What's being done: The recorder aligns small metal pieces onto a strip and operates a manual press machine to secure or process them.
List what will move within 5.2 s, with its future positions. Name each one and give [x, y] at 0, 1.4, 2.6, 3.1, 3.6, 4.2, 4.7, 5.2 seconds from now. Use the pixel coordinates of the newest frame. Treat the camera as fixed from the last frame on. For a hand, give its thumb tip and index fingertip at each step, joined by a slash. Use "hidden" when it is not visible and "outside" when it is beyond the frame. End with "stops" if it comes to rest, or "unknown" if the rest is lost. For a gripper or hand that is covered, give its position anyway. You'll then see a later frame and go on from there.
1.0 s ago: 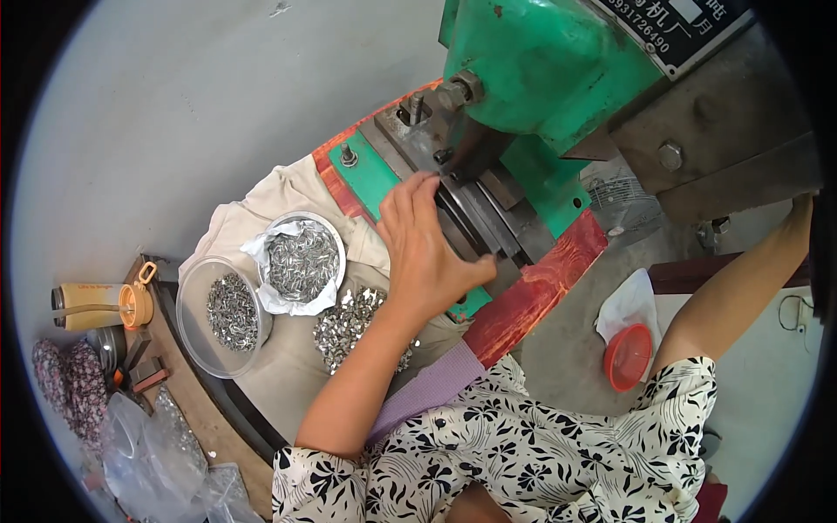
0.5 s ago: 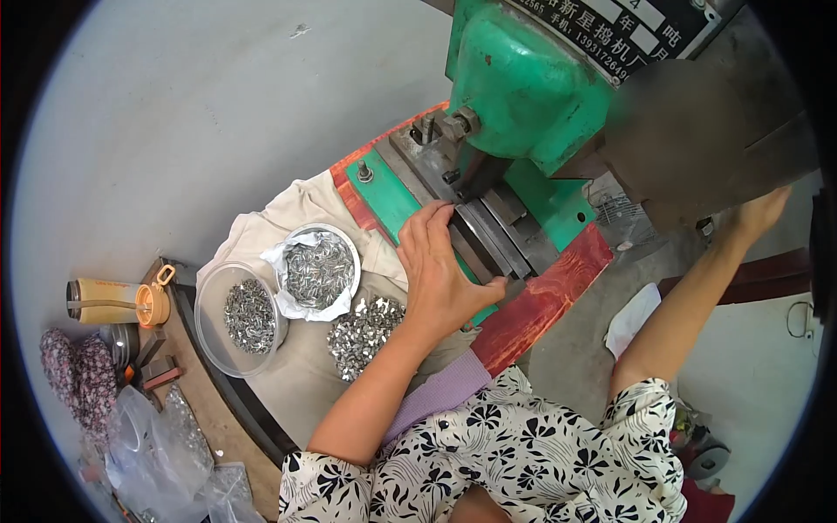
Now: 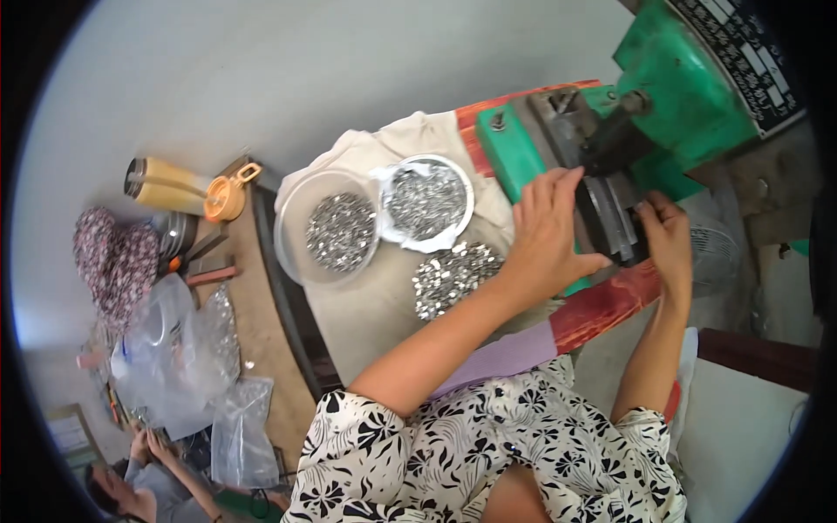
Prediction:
slotted metal strip: [595, 222] [348, 211] [456, 368] stops
flat dark metal bar: [599, 218] [351, 214] [572, 314] [565, 312] stops
left hand: [591, 264]/[573, 170] [349, 237]/[354, 203] [428, 388]/[430, 369] [425, 337]/[424, 323] [424, 349]/[419, 342] [416, 353]/[415, 345] stops
right hand: [635, 205]/[631, 199] [385, 218]/[384, 188] [580, 316]/[586, 303] [460, 339]/[455, 331] [465, 339]/[463, 331] [457, 377]/[450, 368] [447, 335]/[440, 325] [459, 361]/[458, 352]

